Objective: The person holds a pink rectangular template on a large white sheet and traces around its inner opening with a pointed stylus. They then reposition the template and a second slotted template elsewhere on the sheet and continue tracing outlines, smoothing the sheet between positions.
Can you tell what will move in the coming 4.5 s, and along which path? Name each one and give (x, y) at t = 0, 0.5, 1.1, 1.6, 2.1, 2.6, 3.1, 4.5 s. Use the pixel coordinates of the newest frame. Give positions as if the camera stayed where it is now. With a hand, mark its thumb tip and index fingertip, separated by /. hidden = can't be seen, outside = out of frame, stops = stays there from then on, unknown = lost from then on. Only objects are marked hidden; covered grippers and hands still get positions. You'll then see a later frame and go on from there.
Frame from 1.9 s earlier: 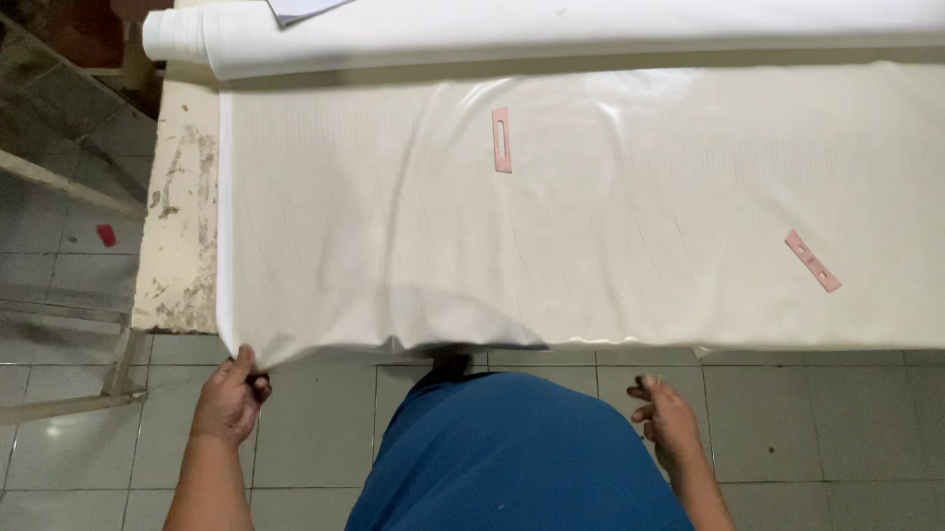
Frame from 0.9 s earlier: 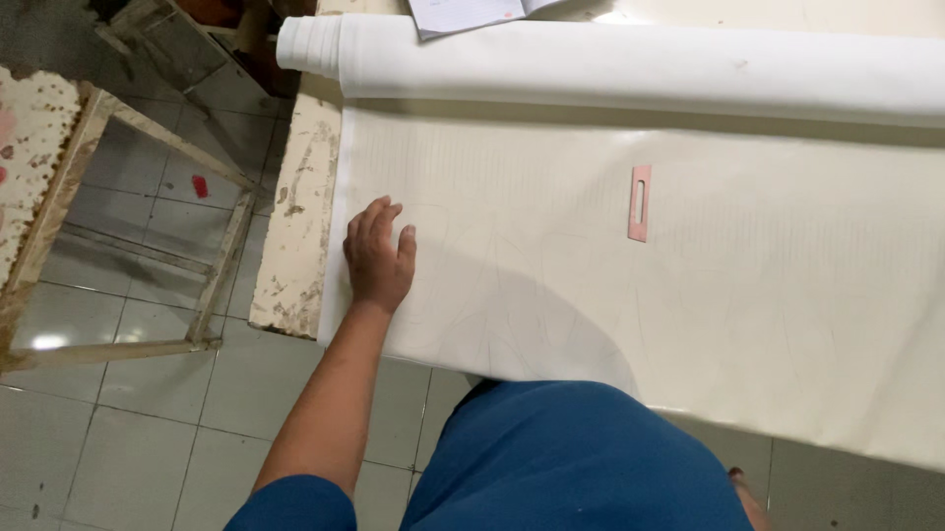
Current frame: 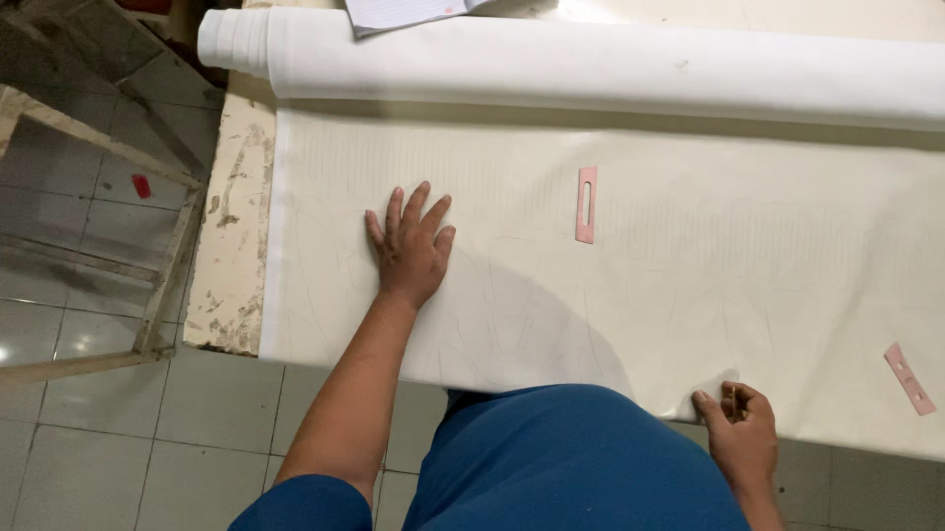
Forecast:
thin pointed stylus: (735, 404) (745, 407) (749, 410) (748, 407) (749, 407) hidden hidden (871, 296)
large white sheet on a roll: (613, 254) (619, 266) (619, 261) (614, 262) (601, 260) (605, 280) stops
left hand: (452, 226)/(448, 195) (504, 224)/(499, 192) (571, 235)/(566, 197) (598, 243)/(601, 217) (620, 253)/(619, 216) (654, 272)/(662, 234) (647, 271)/(655, 236) (680, 263)/(683, 224)
right hand: (694, 385)/(728, 384) (713, 386)/(728, 387) (723, 393)/(731, 391) (724, 389)/(730, 387) (724, 390)/(730, 390) (694, 329)/(700, 300) (719, 300)/(736, 272) (858, 299)/(868, 280)

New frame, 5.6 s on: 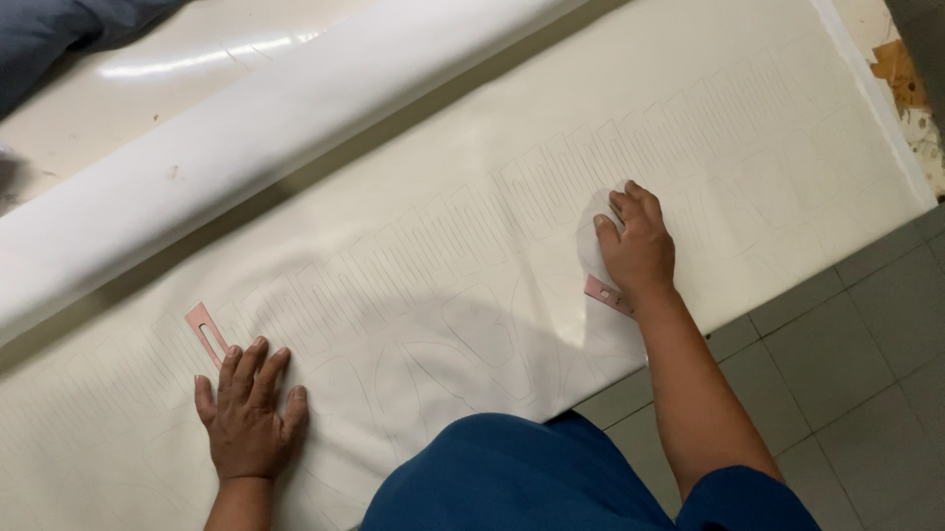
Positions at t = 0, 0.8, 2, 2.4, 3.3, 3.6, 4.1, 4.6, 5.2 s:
large white sheet on a roll: (428, 302) (428, 302) (428, 302) (428, 302) (428, 302) (428, 302) (373, 293) (361, 313) (370, 335)
left hand: (305, 381)/(286, 339) (306, 377)/(287, 335) (306, 370)/(285, 329) (304, 376)/(286, 332) (313, 385)/(300, 342) (280, 452)/(228, 422) outside outside outside
right hand: (600, 214)/(611, 193) (646, 177)/(661, 156) (724, 115)/(747, 101) (713, 129)/(750, 107) (548, 360)/(545, 345) (549, 355)/(534, 340) (339, 395)/(338, 360) (331, 387)/(338, 353) (453, 391)/(462, 367)

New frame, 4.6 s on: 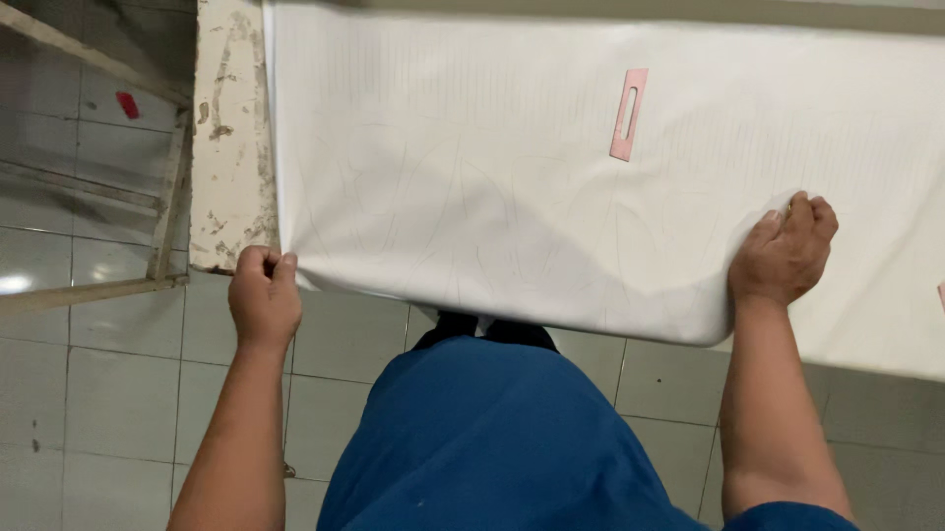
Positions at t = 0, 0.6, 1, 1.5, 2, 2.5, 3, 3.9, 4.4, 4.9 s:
pink template with two small holes: (941, 295) (941, 295) (935, 325) (803, 269) (760, 283) (740, 234) (677, 100) outside outside outside
large white sheet on a roll: (628, 177) (656, 199) (666, 203) (647, 198) (627, 209) (624, 208) (621, 182) (608, 133) (600, 122) (613, 155)
left hand: (295, 242)/(283, 249) (287, 267)/(281, 277) (283, 265)/(278, 278) (290, 257)/(296, 265) (282, 276)/(285, 279) (376, 147)/(367, 104) outside outside outside outside
right hand: (778, 202)/(804, 179) (859, 272)/(880, 258) outside (850, 234)/(838, 256) (796, 244)/(776, 262) (768, 186)/(746, 200) (693, 25)/(678, 41) outside outside outside

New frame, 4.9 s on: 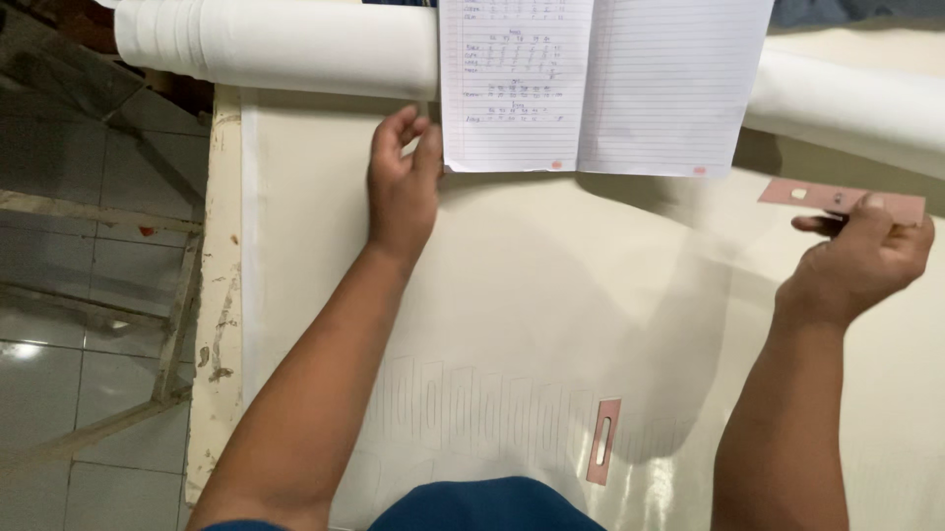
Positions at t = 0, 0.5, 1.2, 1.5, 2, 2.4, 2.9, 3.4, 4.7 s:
pink template with two small holes: (842, 201) (507, 421) (316, 334) (267, 315) (279, 311) (285, 311) (293, 309) stops
left hand: (437, 117)/(418, 97) (293, 387)/(289, 346) (273, 384)/(275, 358) (265, 333)/(256, 295) (280, 331)/(280, 293) (282, 332)/(284, 298) (279, 323)/(287, 292) (288, 337)/(286, 299) (289, 336)/(295, 297)
right hand: (883, 195)/(879, 187) (512, 404)/(527, 387) (312, 321)/(329, 314) (281, 330)/(271, 296) (285, 331)/(281, 299) (297, 332)/(290, 300) (306, 332)/(301, 302) (305, 333)/(299, 302) (262, 287)/(281, 281)

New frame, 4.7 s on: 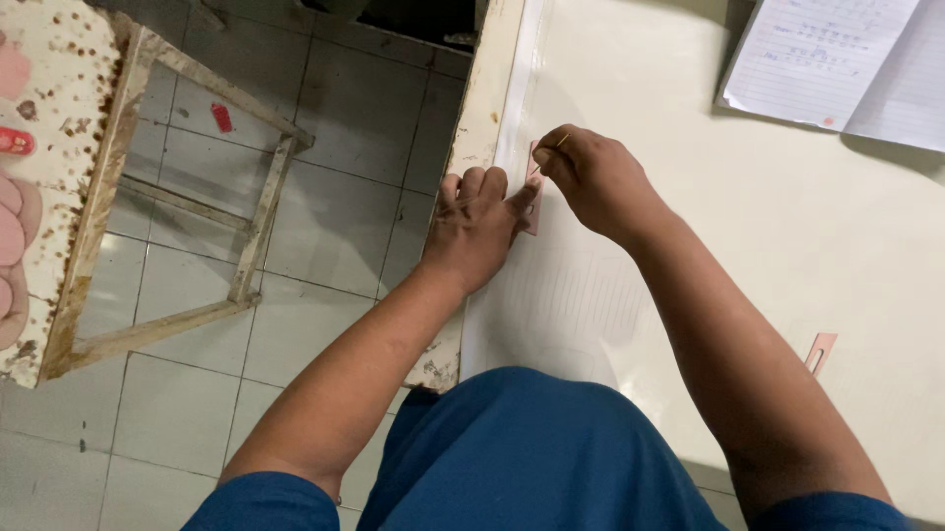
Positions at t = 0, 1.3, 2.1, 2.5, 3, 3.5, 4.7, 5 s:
pink template with two small holes: (533, 189) (536, 184) (536, 185) (535, 186) (536, 184) (535, 184) (546, 312) (546, 312)
pink template with long slot: (820, 353) (820, 353) (820, 353) (820, 353) (820, 353) (821, 376) (549, 200) (539, 184)
thin pointed stylus: (558, 145) (547, 196) (524, 230) (538, 172) (713, 287) (862, 385) (564, 200) (545, 187)
left hand: (518, 219)/(540, 176) (528, 225)/(532, 191) (511, 225)/(530, 185) (537, 226)/(542, 156) (530, 230)/(538, 139) (527, 227)/(539, 143) (521, 222)/(530, 179) (523, 217)/(535, 171)
right hand: (541, 152)/(545, 153) (559, 200)/(553, 195) (536, 240)/(531, 230) (547, 181)/(542, 174) (609, 210)/(595, 207) (821, 366)/(852, 381) (548, 226)/(559, 192) (541, 220)/(545, 181)

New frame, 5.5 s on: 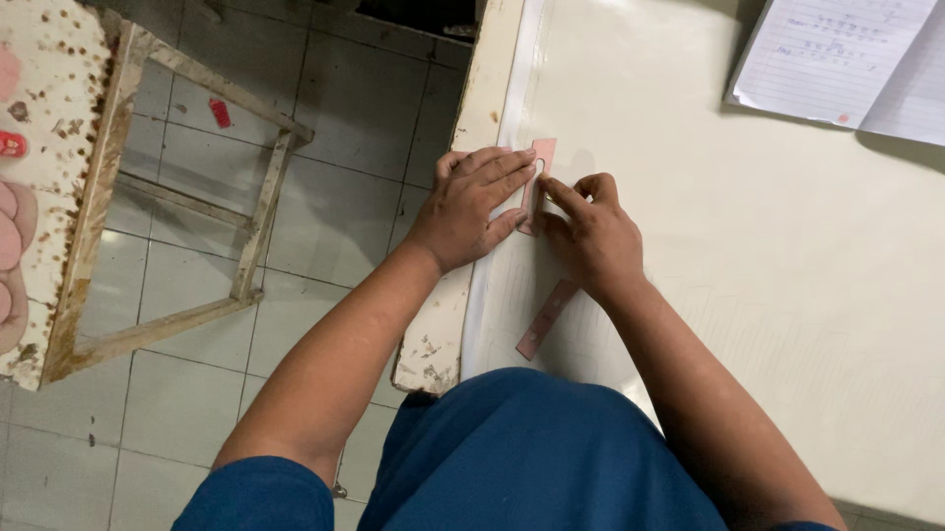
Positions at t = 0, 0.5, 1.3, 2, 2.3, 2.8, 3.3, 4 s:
pink template with long slot: (536, 186) (536, 188) (535, 187) (534, 188) (533, 188) (549, 193) (571, 196) (568, 198)
thin pointed stylus: (557, 218) (569, 245) (582, 179) (548, 211) (551, 159) (618, 222) hidden hidden
left hand: (522, 217)/(534, 170) (523, 224)/(533, 179) (527, 226)/(530, 185) (525, 226)/(527, 195) (525, 225)/(529, 193) (539, 239)/(543, 185) (547, 225)/(557, 186) (548, 220)/(558, 185)
right hand: (537, 223)/(544, 182) (570, 259)/(564, 237) (583, 181)/(581, 169) (557, 215)/(555, 207) (559, 158)/(558, 155) (614, 230)/(606, 215) (578, 247)/(574, 208) (574, 250)/(571, 211)

